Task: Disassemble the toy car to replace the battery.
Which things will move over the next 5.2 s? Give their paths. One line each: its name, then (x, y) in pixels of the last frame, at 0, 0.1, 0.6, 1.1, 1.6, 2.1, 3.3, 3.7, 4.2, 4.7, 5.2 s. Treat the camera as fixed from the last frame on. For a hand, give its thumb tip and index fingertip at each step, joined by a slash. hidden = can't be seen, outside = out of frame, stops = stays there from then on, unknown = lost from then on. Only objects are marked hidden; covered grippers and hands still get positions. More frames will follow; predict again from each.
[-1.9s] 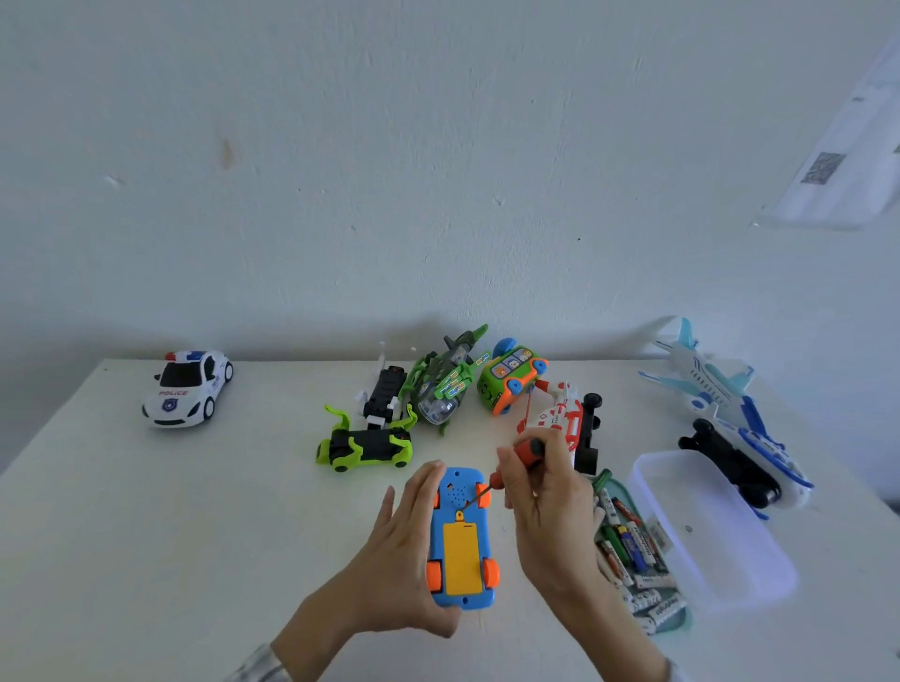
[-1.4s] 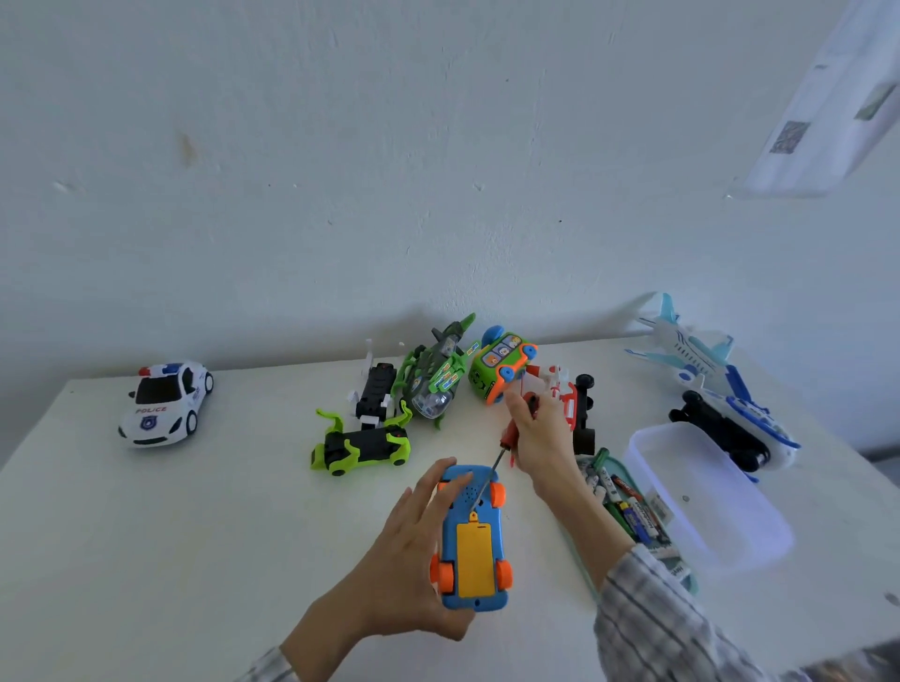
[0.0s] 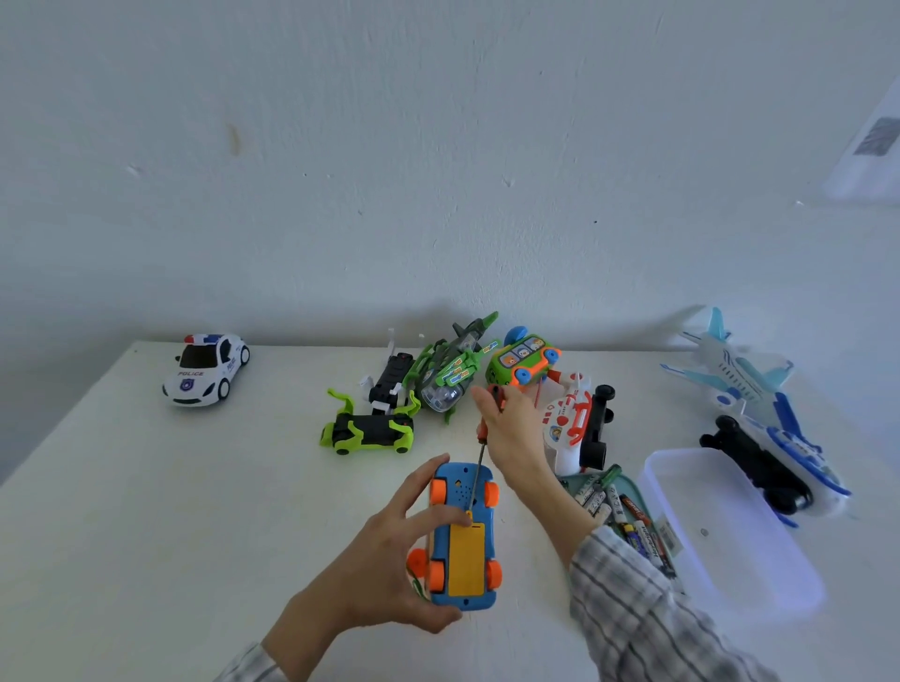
yellow and blue toy telephone car: (463, 536) (459, 534) (455, 526) (454, 522) (458, 533) (461, 537) (466, 528) (467, 532) (435, 522) (441, 560) (466, 553)
red-handled screwdriver: (484, 433) (485, 432) (485, 516) (564, 527) (547, 501) (507, 481) (577, 492) (729, 521) (550, 562) (523, 525) (549, 512)
yellow battery cover: (467, 558) (465, 556) (461, 541) (529, 541) (523, 578) stops
green battery: hidden hidden hidden (463, 539) (467, 551) (468, 558) (537, 511) (707, 550) (716, 551) stops
green battery: hidden hidden hidden (450, 547) (452, 559) (451, 564) (464, 552) (467, 558) (446, 539) (449, 571) (481, 559)
left hand: (471, 615)/(480, 519) (469, 615)/(478, 518) (465, 597)/(459, 475) (470, 592)/(435, 453) (472, 608)/(437, 460) (476, 614)/(447, 465) (480, 603)/(450, 458) (485, 611)/(448, 461) (487, 586)/(412, 481) (448, 614)/(424, 529) (468, 597)/(446, 512)
right hand: (476, 386)/(479, 408) (482, 384)/(481, 408) (463, 513)/(457, 490) (536, 517)/(542, 513) (539, 442)/(547, 473) (488, 455)/(506, 465) (529, 485)/(545, 488) (701, 535)/(737, 541) (499, 531)/(527, 550) (485, 513)/(503, 532) (526, 476)/(556, 507)

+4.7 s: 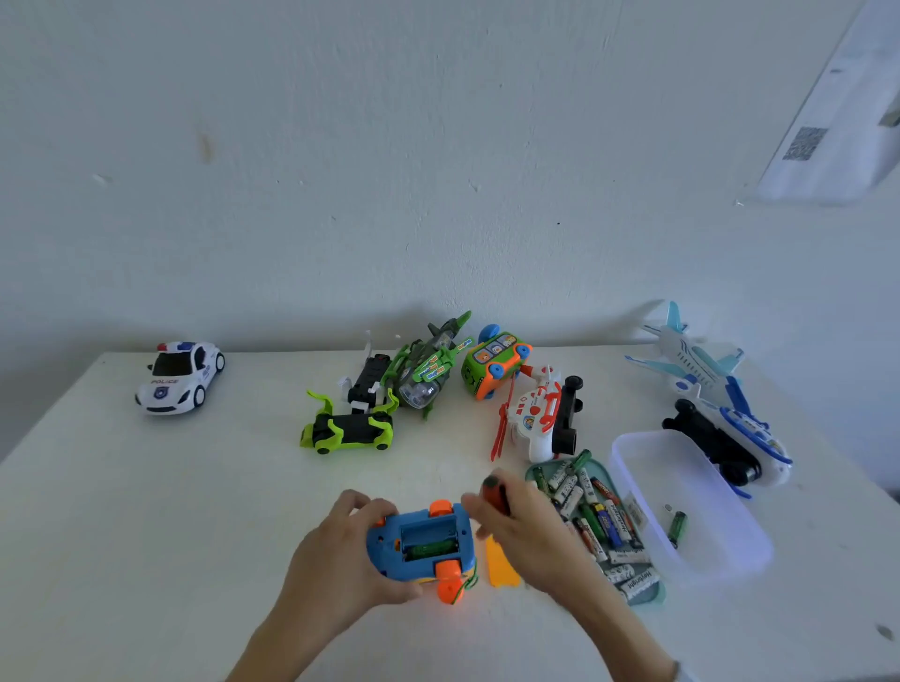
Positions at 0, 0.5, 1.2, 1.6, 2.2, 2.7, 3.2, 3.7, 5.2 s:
yellow and blue toy telephone car: (423, 544) (447, 536) (451, 531) (465, 520) (468, 516) (459, 520) (458, 533) (470, 538) (488, 532)
red-handled screwdriver: (498, 501) (520, 480) (561, 501) (534, 505) (596, 454) (680, 473) (457, 464) (473, 474) (473, 474)
green battery: (430, 548) (461, 535) (465, 530) (479, 517) (604, 525) (695, 530) (728, 534) stops
left hand: (431, 594)/(405, 517) (449, 576)/(426, 500) (461, 574)/(431, 514) (473, 578)/(443, 512) (473, 577)/(441, 510) (465, 569)/(438, 501) (467, 568)/(440, 496) (480, 573)/(451, 495) (495, 591)/(465, 510)
right hand: (463, 495)/(481, 513) (498, 454)/(526, 480) (569, 467)/(573, 497) (514, 507)/(508, 513) (559, 458)/(576, 469) (671, 487)/(679, 488) (477, 467)/(453, 471) (540, 461)/(521, 452) (599, 535)/(594, 505)

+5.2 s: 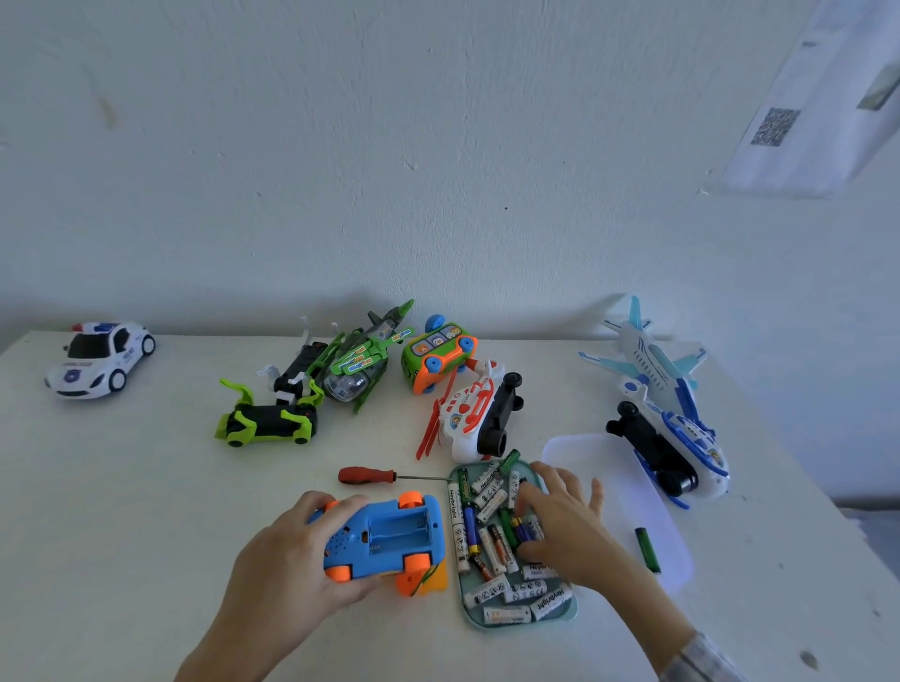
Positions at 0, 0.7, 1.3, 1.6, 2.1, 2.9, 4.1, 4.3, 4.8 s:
blue and yellow battery: (520, 532) (523, 526) (469, 521) (426, 537) (408, 543) stops
blue and yellow battery: (471, 530) (471, 530) (471, 530) (471, 530) (471, 530) (471, 530) (477, 525) (494, 470) (433, 506)
left hand: (381, 604)/(366, 513) (383, 615)/(366, 523) (395, 619)/(377, 527) (397, 600)/(380, 525) (401, 592)/(380, 522) (402, 590)/(380, 517) (403, 585)/(379, 500) (402, 597)/(380, 537) (404, 570)/(386, 484)
right hand: (516, 543)/(515, 512) (507, 532)/(509, 522) (475, 506)/(481, 501) (435, 531)/(443, 538) (421, 541)/(427, 547) (484, 515)/(481, 516) (475, 551)/(468, 502) (494, 514)/(478, 463) (431, 511)/(426, 493)

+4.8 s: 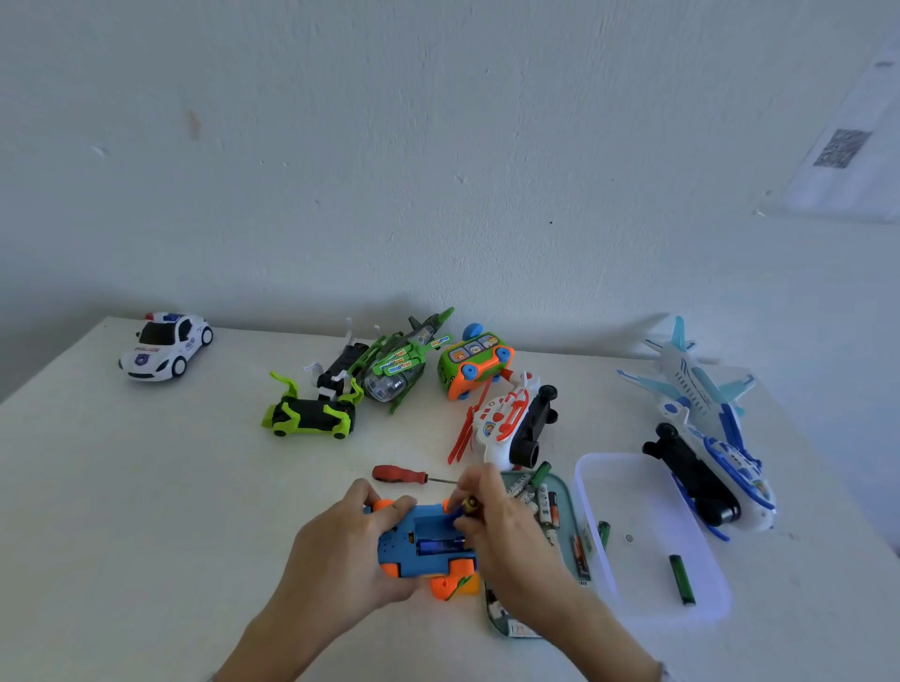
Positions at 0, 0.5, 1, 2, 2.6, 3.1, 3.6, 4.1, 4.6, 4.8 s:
yellow and blue toy telephone car: (426, 543) (414, 541) (413, 541) (419, 538) (416, 534) (371, 489) (367, 496) (352, 491) (276, 468) (258, 455)
yellow battery cover: (471, 585) (471, 585) (471, 585) (471, 585) (471, 585) (471, 585) (457, 565) (362, 464) (303, 415) (275, 426)
blue and yellow battery: (440, 546) hidden hidden (434, 540) (409, 513) (387, 490) (381, 499) (369, 496) (290, 476) (255, 462)
blue and yellow battery: (465, 509) (432, 522) (431, 523) (430, 525) (439, 512) (383, 475) (377, 484) (343, 478) (272, 459) (241, 450)
left hand: (433, 569)/(419, 483) (423, 574)/(422, 488) (420, 578)/(420, 490) (428, 564)/(420, 501) (430, 567)/(426, 482) (383, 533)/(366, 455) (372, 544)/(351, 464) (351, 548)/(340, 467) (258, 491)/(228, 396) (231, 467)/(197, 396)
right hand: (463, 514)/(460, 495) (422, 545)/(415, 538) (421, 533)/(401, 523) (430, 520)/(422, 513) (420, 535)/(411, 520) (469, 489)/(458, 484) (467, 558)/(444, 533) (401, 456)/(400, 426) (378, 423)/(367, 432) (353, 441)/(341, 446)

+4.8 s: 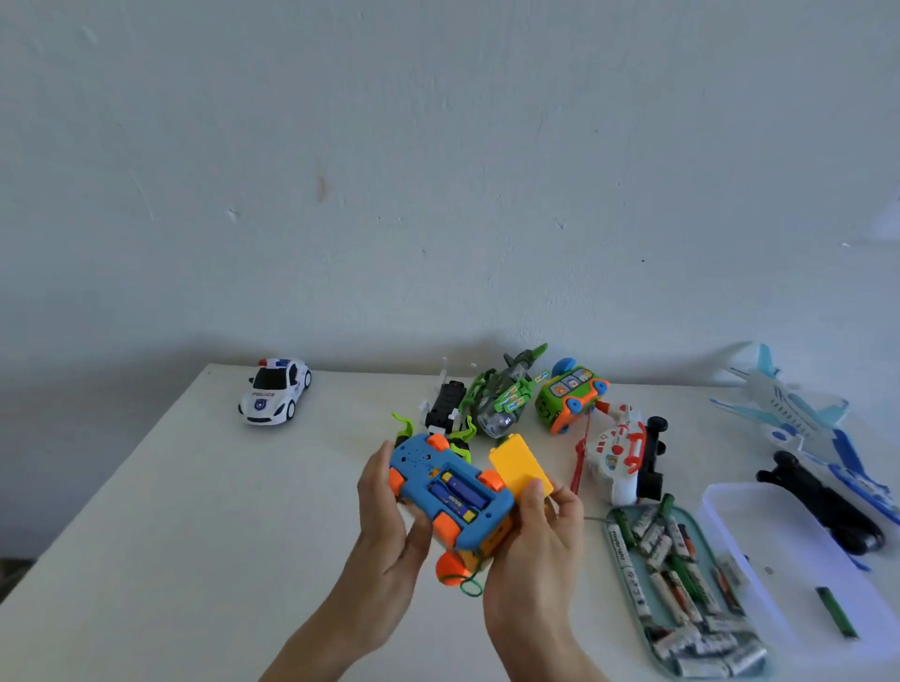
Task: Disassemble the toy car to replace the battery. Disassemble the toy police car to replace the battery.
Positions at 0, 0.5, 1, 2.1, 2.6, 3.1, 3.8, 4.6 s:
yellow and blue toy telephone car: (453, 495) (472, 479) (499, 478) (498, 486) (473, 481) (396, 405) (303, 383) (304, 390)
yellow battery cover: (519, 467) (539, 444) (550, 471) (518, 505) (436, 495) (316, 366) hidden hidden
blue and yellow battery: (465, 491) (486, 489) hidden hidden hidden hidden hidden hidden
white toy police car: (274, 391) (274, 391) (274, 391) (274, 391) (274, 391) (274, 391) (226, 385) (195, 389)
left hand: (434, 507)/(393, 439) (512, 559)/(443, 401) (533, 564)/(476, 388) (527, 582)/(475, 390) (482, 574)/(443, 385) (375, 454)/(344, 330) (252, 399)/(203, 377) (219, 405)/(166, 376)
right hand: (535, 479)/(526, 484) (547, 456)/(544, 459) (507, 448)/(487, 448) (487, 470)/(498, 397) (456, 477)/(472, 416) (394, 394)/(393, 364) (311, 409)/(286, 364) (328, 429)/(291, 392)

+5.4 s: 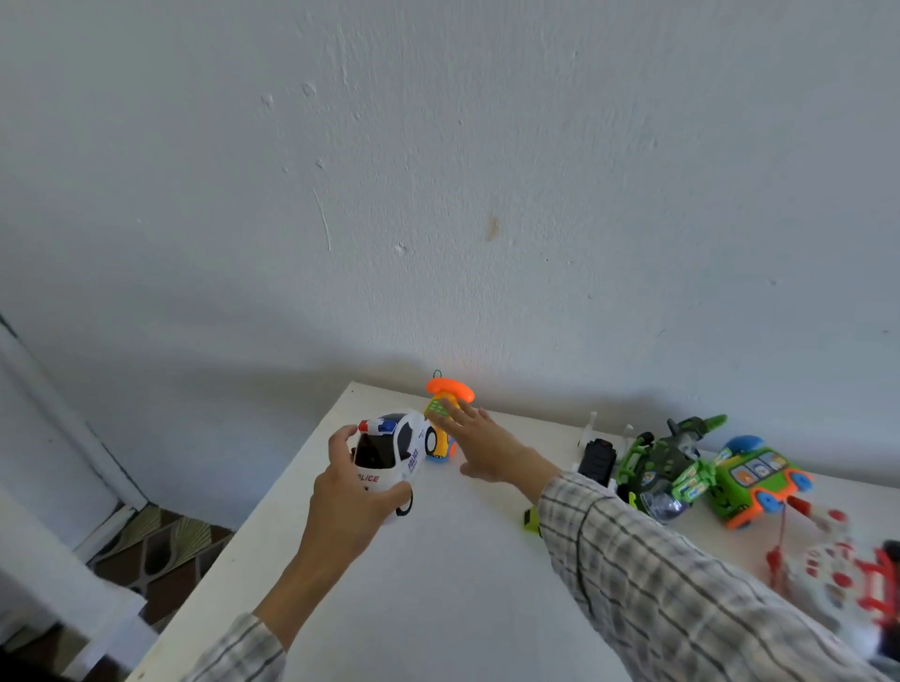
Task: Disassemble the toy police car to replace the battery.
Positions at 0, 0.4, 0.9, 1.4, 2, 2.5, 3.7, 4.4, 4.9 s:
red-handled screwdriver: (733, 638) (733, 638) (733, 638) (735, 591) outside outside outside outside outside
white toy police car: (390, 453) (547, 600) outside outside outside (817, 649) outside outside outside
black battery cover: hidden hidden hidden hidden hidden (774, 673) outside outside (775, 677)
left hand: (408, 487)/(366, 426) (529, 639)/(516, 554) (688, 657)/(687, 657) outside/(713, 656) outside/(776, 612) outside/(804, 597) outside/(752, 632) outside/(761, 647) outside/(771, 647)
right hand: (466, 460)/(432, 410) (592, 665)/(577, 551) outside/(773, 668) (773, 623)/(731, 583) outside/(865, 666) (833, 672)/(794, 674) (860, 638)/(894, 642) outside outside

